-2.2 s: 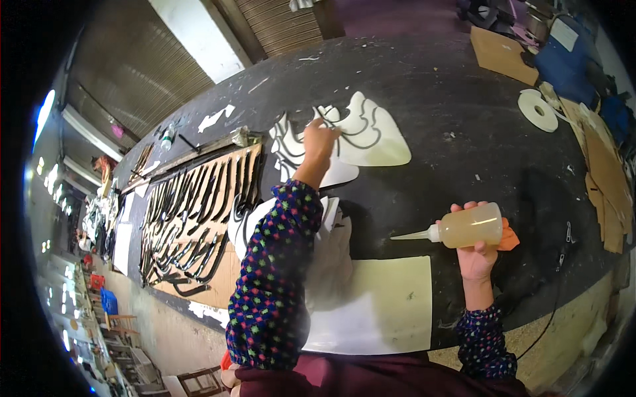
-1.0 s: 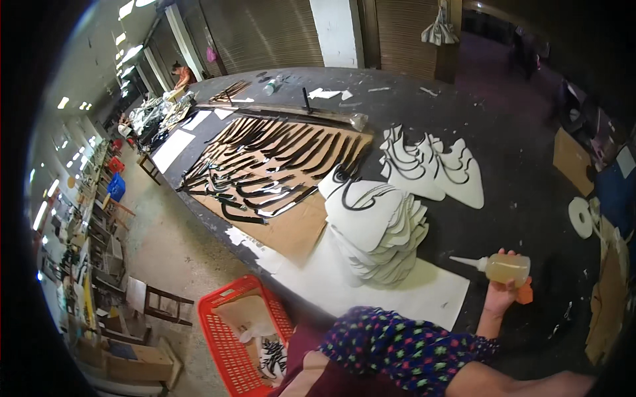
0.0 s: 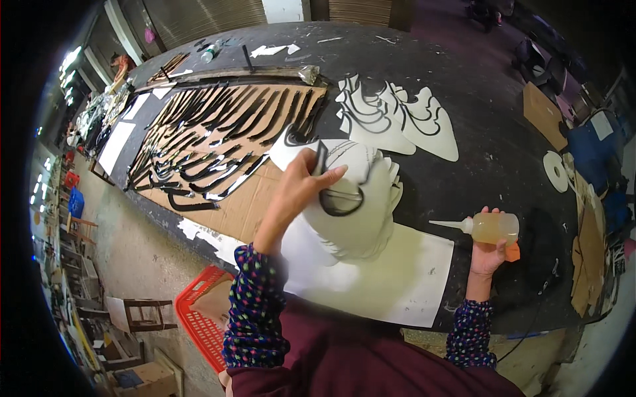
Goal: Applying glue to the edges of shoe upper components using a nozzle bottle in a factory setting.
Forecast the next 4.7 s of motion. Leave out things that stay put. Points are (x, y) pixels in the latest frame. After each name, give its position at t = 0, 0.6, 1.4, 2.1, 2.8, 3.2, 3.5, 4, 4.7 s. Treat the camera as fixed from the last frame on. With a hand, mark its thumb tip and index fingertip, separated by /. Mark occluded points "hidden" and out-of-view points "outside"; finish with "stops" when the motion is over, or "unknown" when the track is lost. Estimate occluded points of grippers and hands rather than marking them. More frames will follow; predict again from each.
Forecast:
glue squeeze bottle: (492, 227) (503, 290) (496, 306) (496, 300) (496, 308) (497, 307) (500, 306) (499, 300) (505, 244)
white black-trimmed shoe upper: (343, 220) (387, 336) (380, 332) (377, 329) (382, 332) (385, 332) (389, 333) (395, 328) (398, 317)
left hand: (340, 171)/(325, 168) (392, 286)/(392, 268) (388, 295)/(392, 276) (390, 297)/(391, 278) (392, 296)/(393, 281) (395, 295)/(395, 281) (398, 293)/(398, 281) (404, 291)/(403, 279) (376, 304)/(386, 272)
right hand: (504, 243)/(504, 211) (506, 343)/(541, 259) (483, 358)/(532, 283) (481, 356)/(528, 280) (489, 355)/(533, 281) (490, 352)/(533, 279) (492, 351)/(533, 283) (494, 345)/(528, 277) (514, 264)/(518, 229)

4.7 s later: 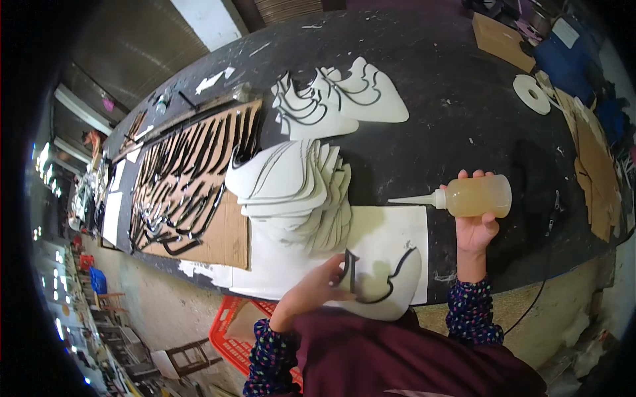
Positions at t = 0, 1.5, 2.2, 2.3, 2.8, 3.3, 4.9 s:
stack of white shoe uppers: (293, 191) (298, 195) (301, 215) (301, 219) (292, 225) stops
white black-trimmed shoe upper: (383, 301) (381, 121) stops
white black-trimmed shoe upper: hidden hidden hidden hidden (241, 243) (267, 237) (370, 290)
left hand: (353, 294)/(356, 259) (266, 156)/(252, 153) (278, 216)/(268, 205) (277, 219)/(267, 207) (282, 240)/(274, 222) (238, 223)/(232, 222) (338, 269)/(341, 254)
right hand: (491, 218)/(489, 173) (496, 205)/(483, 170) (492, 204)/(477, 170) (490, 204)/(473, 170) (489, 204)/(471, 169) unknown

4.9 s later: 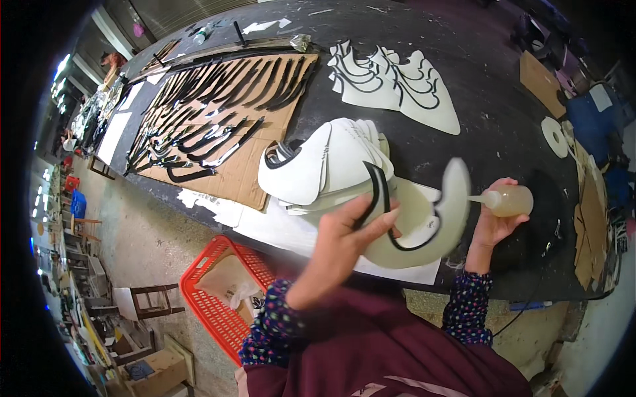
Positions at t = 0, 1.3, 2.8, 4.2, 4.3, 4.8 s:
glue squeeze bottle: (509, 200) (505, 262) (505, 264) (518, 224) (518, 209) (514, 205)
white black-trimmed shoe upper: (422, 243) (387, 294) (392, 296) (429, 275) (445, 264) (482, 50)
left hand: (391, 219)/(393, 207) (387, 262)/(394, 225) (392, 262)/(401, 230) (423, 249)/(429, 225) (432, 233)/(434, 210) (466, 11)/(465, 7)
right hand: (526, 221)/(519, 184) (497, 315)/(543, 239) (500, 314)/(541, 241) (522, 257)/(541, 207) (523, 231)/(535, 194) (524, 223)/(523, 192)

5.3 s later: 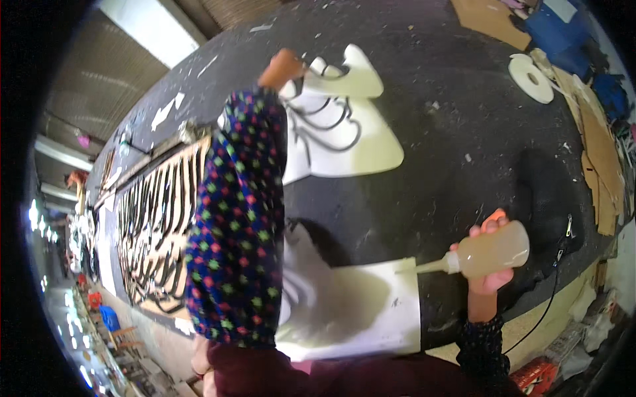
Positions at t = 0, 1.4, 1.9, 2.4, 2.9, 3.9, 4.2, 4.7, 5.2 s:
glue squeeze bottle: (490, 251) (476, 246) (480, 246) (518, 349) outside outside outside outside outside
white black-trimmed shoe upper: hidden (202, 310) (281, 312) (345, 376) (345, 382) (351, 383) stops
left hand: (288, 72)/(290, 68) (214, 297)/(190, 291) (300, 351)/(292, 344) (305, 378)/(300, 348) (321, 377)/(309, 344) (334, 377)/(323, 347) (336, 376)/(327, 347) stops
right hand: (505, 271)/(503, 218) (497, 266)/(487, 214) (501, 268)/(491, 215) (527, 382)/(550, 319) outside outside outside/(488, 390) outside/(499, 377) outside/(487, 386)

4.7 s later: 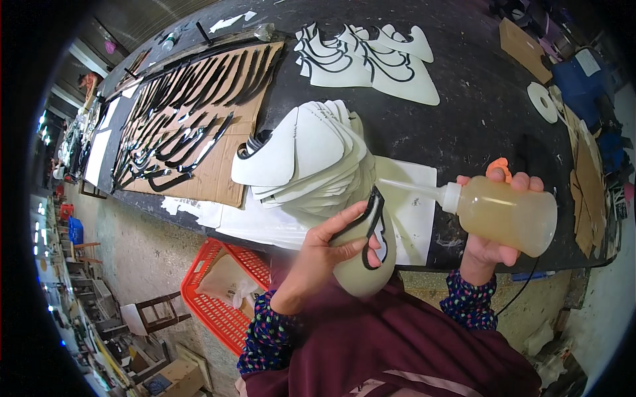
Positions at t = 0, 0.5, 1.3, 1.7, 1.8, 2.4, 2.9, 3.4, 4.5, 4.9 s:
glue squeeze bottle: (503, 213) (495, 223) (486, 216) (485, 153) (480, 151) (479, 152) (483, 157) (482, 185) (495, 206) (487, 212)
white black-trimmed shoe upper: (365, 271) (365, 273) (367, 274) (373, 134) (408, 85) (414, 59) (418, 54) stops
white black-trimmed shoe upper: hidden hidden hidden hidden hidden hidden (268, 162) (273, 165) (340, 256) (341, 268)
left hand: (363, 243)/(365, 204) (362, 241)/(363, 204) (366, 242)/(365, 203) (381, 93)/(377, 63) (403, 18)/outside (385, 51)/(375, 47) (276, 115)/(270, 109) (244, 153)/(229, 151) (341, 232)/(343, 180) (343, 241)/(344, 182)
right hand: (501, 269)/(534, 182) (496, 276)/(529, 189) (499, 273)/(518, 186) (493, 170)/(498, 137) (488, 167)/(492, 135) (488, 170)/(488, 137) (496, 173)/(494, 137) (501, 213)/(500, 156) (509, 269)/(524, 172) (490, 284)/(523, 181)

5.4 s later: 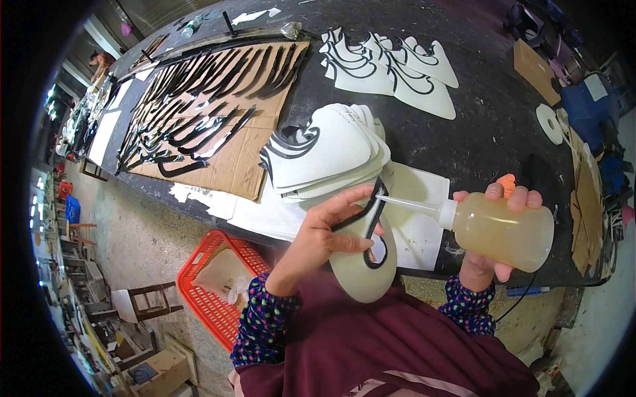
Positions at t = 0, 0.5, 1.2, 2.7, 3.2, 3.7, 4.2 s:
glue squeeze bottle: (499, 230) (503, 216) (501, 227) (498, 164) (494, 165) (492, 169) (499, 193)
white black-trimmed shoe upper: (364, 271) (365, 272) (369, 276) (456, 80) (448, 86) stops
left hand: (369, 245)/(376, 190) (370, 248)/(378, 196) (374, 250)/(379, 196) (433, 58)/(422, 43) (374, 61)/(373, 52) (276, 144)/(271, 158) (272, 146)/(258, 132)
right hand: (501, 293)/(530, 204) (507, 278)/(528, 191) (499, 288)/(528, 206) (511, 178)/(506, 152) (509, 179)/(502, 151) (510, 186)/(501, 150) (517, 216)/(509, 172)

